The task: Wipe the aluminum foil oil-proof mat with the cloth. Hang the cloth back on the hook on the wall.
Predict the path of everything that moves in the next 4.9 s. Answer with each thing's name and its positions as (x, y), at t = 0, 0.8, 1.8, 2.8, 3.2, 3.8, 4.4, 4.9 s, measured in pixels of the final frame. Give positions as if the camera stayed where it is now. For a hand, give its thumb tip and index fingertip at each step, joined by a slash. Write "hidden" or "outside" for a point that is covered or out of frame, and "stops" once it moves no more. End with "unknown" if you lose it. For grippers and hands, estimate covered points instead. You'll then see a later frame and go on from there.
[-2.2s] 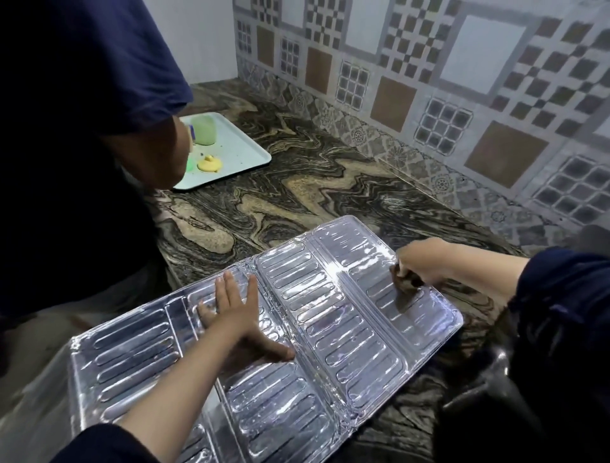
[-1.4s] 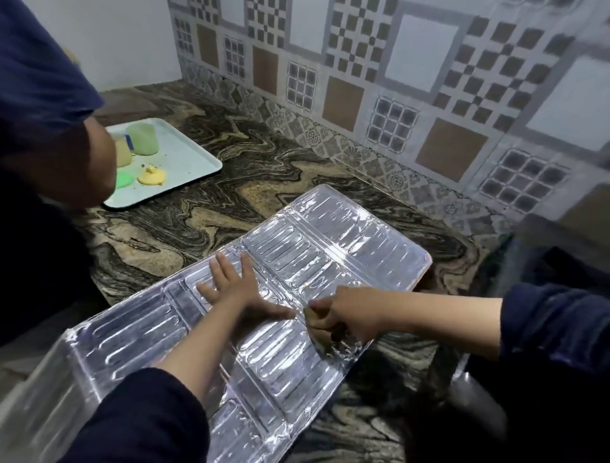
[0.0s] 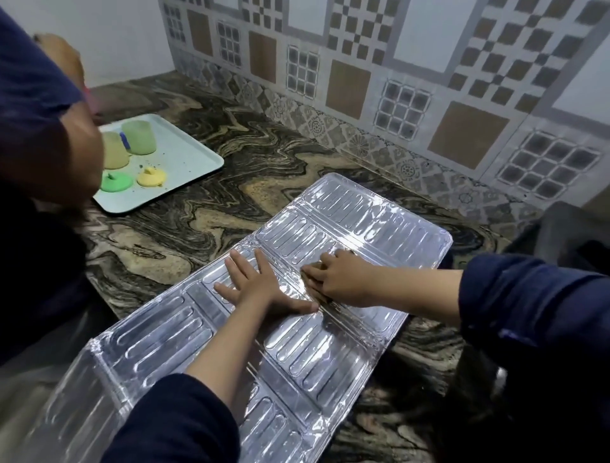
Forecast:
brown cloth: (315, 284) (389, 304) outside outside outside outside outside outside
left hand: (320, 313)/(254, 251) (344, 282)/(282, 228) outside outside outside outside outside outside
right hand: (326, 292)/(303, 273) (416, 297)/(374, 309) outside outside outside outside outside outside

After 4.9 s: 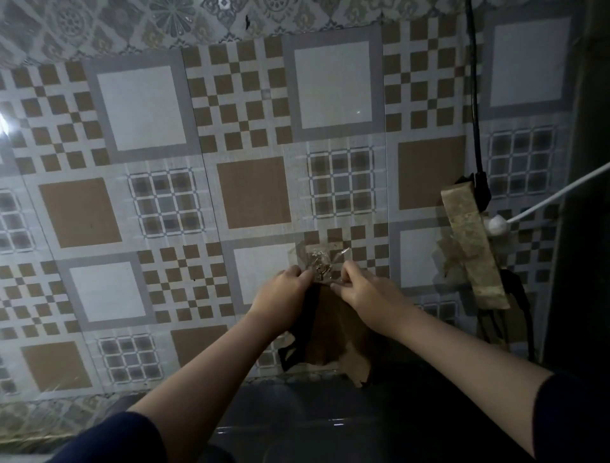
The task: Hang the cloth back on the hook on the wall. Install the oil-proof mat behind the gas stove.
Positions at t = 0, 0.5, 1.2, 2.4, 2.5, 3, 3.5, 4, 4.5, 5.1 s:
aluminum foil oil-proof mat: outside outside outside outside outside outside outside (7, 303) (218, 246) (281, 282)
brown cloth: (329, 332) (332, 335) (295, 387) (295, 387) (295, 387) (295, 387) (295, 387) (295, 387) (295, 387) hidden
left hand: (308, 287)/(313, 269) (317, 305)/(320, 291) (222, 361)/(214, 361) unknown
right hand: (335, 285)/(339, 281) (327, 298)/(330, 302) (254, 367)/(256, 361) outside outside outside outside outside (87, 210)/(103, 207) (192, 230)/(201, 236)

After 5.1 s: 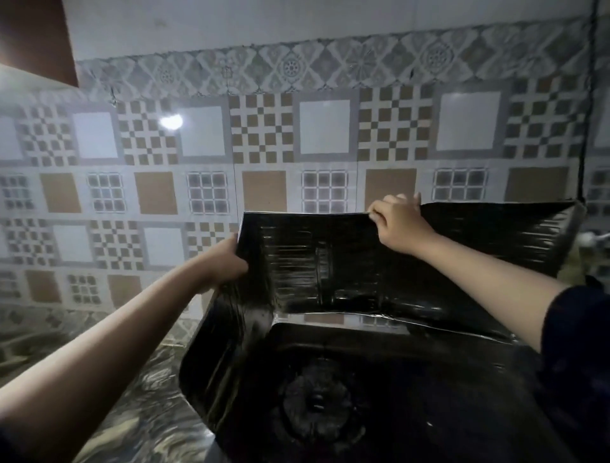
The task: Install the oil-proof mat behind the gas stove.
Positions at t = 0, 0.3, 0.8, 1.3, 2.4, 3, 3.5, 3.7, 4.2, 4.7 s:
aluminum foil oil-proof mat: (367, 267) (373, 289) (371, 286) (356, 296) (349, 285) (331, 292) stops
left hand: (244, 273)/(253, 243) (262, 295)/(270, 268) (282, 273)/(282, 259) (269, 288)/(273, 286) (252, 307)/(240, 312) (213, 339)/(215, 337) (236, 337)/(238, 334) (239, 337)/(238, 337) (220, 320)/(220, 306) (217, 321)/(206, 302)
right hand: (377, 213)/(375, 218) (390, 249)/(391, 257) (389, 248)/(387, 258) (374, 268)/(372, 275) (301, 294)/(297, 267) (239, 290)/(229, 279) (237, 282)/(238, 278) (238, 283)/(240, 276) (232, 278)/(241, 264) (239, 285)/(245, 265)

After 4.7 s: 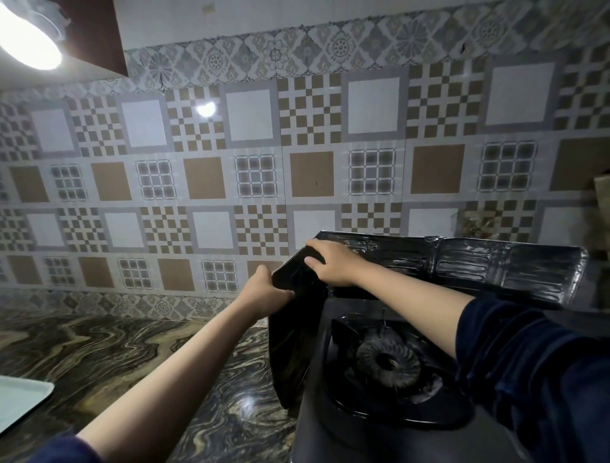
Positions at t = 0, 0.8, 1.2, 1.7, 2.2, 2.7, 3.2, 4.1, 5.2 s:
aluminum foil oil-proof mat: (400, 262) (378, 271) (375, 271) (351, 261) (354, 260) (346, 257) (343, 256) (356, 263) (392, 272)
left hand: (292, 291)/(277, 275) (277, 380)/(284, 367) (293, 388)/(305, 366) (295, 387)/(298, 360) (302, 395)/(307, 363) (309, 407)/(315, 396) (306, 405)/(307, 384) (307, 405)/(306, 379) (294, 365)/(290, 330)
right hand: (306, 258)/(306, 241) (265, 283)/(268, 276) (270, 279)/(274, 274) (313, 321)/(308, 314) (309, 331)/(298, 333) (304, 327)/(309, 334) (302, 323)/(306, 328) (297, 338)/(301, 337) (317, 324)/(293, 295)

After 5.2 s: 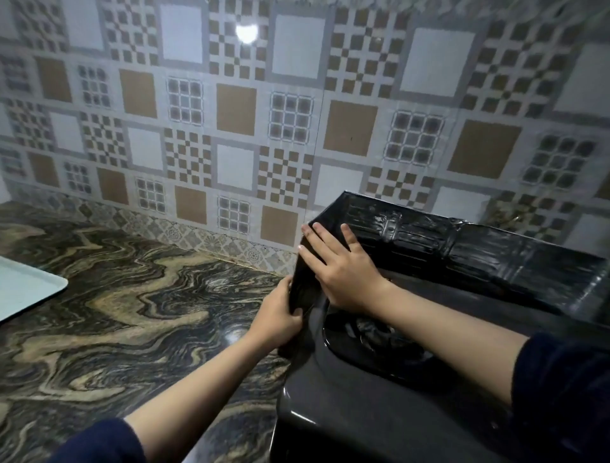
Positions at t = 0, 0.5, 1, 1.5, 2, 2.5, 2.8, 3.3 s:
aluminum foil oil-proof mat: (415, 243) (421, 245) (415, 234) (384, 245) (382, 238) (393, 245) stops
left hand: (298, 309)/(300, 277) (311, 301)/(312, 300) (328, 285)/(317, 292) (320, 264)/(319, 281) (338, 258)/(334, 258) (338, 244)/(343, 257) (340, 239)/(350, 254) (340, 242)/(343, 256)
right hand: (327, 276)/(310, 245) (337, 278)/(329, 265) (321, 217)/(333, 205) (323, 214)/(330, 200) (333, 213)/(339, 196) (335, 214)/(337, 198) (334, 215)/(335, 202) (342, 231)/(337, 223)

